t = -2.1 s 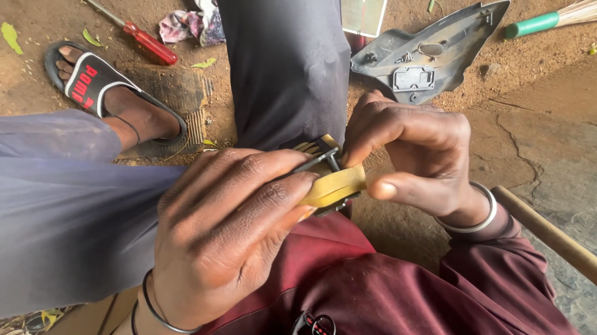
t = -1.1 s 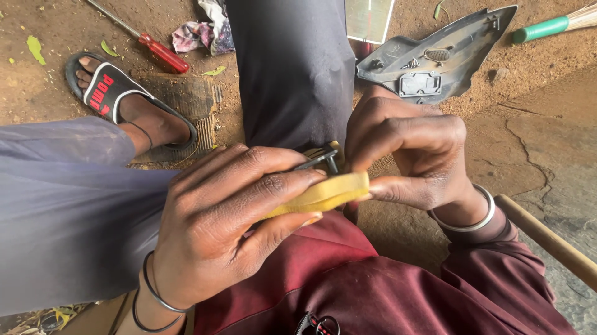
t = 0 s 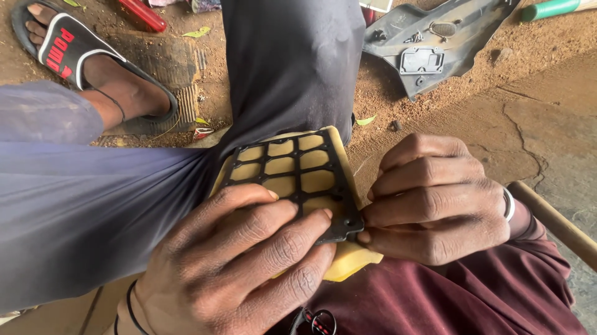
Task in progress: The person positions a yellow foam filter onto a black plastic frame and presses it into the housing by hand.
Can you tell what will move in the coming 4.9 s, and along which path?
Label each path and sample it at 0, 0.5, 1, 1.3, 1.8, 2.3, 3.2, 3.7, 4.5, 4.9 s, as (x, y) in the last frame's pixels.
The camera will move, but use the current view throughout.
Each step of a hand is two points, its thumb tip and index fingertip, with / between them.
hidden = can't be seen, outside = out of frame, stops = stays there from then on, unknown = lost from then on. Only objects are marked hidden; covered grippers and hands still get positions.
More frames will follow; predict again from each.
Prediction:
yellow foam filter with black plastic grid frame: (297, 194) (304, 185) (320, 188) (312, 186) (304, 189) (302, 189) (302, 190) (304, 190) (324, 197) (323, 193)
left hand: (315, 267)/(321, 241) (314, 251)/(325, 221) (325, 236)/(301, 199) (327, 242)/(311, 198) (318, 257)/(311, 227) (315, 272)/(320, 243) (319, 286)/(321, 251) (314, 268)/(319, 238) (326, 224)/(331, 190) (326, 216)/(318, 181)
right hand: (363, 257)/(367, 243) (370, 230)/(382, 216) (394, 205)/(407, 196) (348, 232)/(359, 212) (351, 258)/(357, 250) (354, 275)/(363, 262) (343, 269)/(361, 266) (347, 259)/(358, 253) (373, 232)/(359, 193) (355, 201)/(345, 168)

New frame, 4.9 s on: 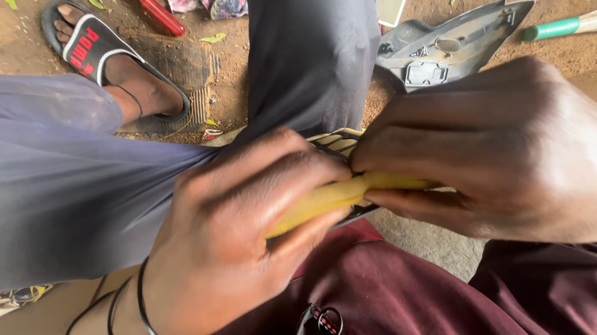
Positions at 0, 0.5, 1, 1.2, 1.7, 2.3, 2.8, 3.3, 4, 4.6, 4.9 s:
yellow foam filter with black plastic grid frame: (341, 186) (349, 174) (345, 179) (345, 178) (360, 158) (342, 148) (344, 146) (347, 138) (335, 183) (308, 197) (320, 196)
left hand: (345, 208)/(341, 173) (336, 188)/(340, 165) (345, 207)/(345, 180) (351, 236)/(351, 171) (343, 203)/(326, 145) (307, 183)/(294, 139) (294, 147)/(299, 144) (308, 152)/(300, 122) (301, 161)/(308, 128) (316, 174)/(325, 157) (325, 176)/(325, 170)
right hand: (371, 197)/(363, 163) (372, 218)/(370, 157) (364, 207)/(365, 159) (373, 192)/(371, 155) (386, 165)/(397, 132) (371, 148)/(394, 108) (378, 154)/(384, 109) (387, 142)/(396, 100) (381, 186)/(383, 138) (355, 159)/(357, 142) (356, 166)/(359, 156)

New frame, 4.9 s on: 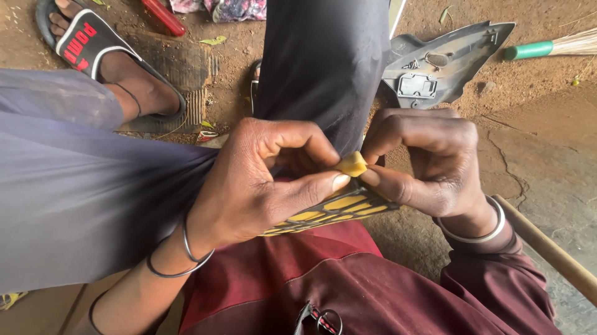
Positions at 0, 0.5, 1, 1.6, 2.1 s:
left hand: (340, 181)/(337, 175) (335, 190)/(342, 177) (331, 200)/(340, 185) (333, 193)/(339, 177) (338, 197)/(339, 185)
right hand: (366, 172)/(369, 163) (363, 178)/(366, 168) (362, 187)/(366, 173) (366, 178)/(371, 162) (377, 211)/(390, 185)

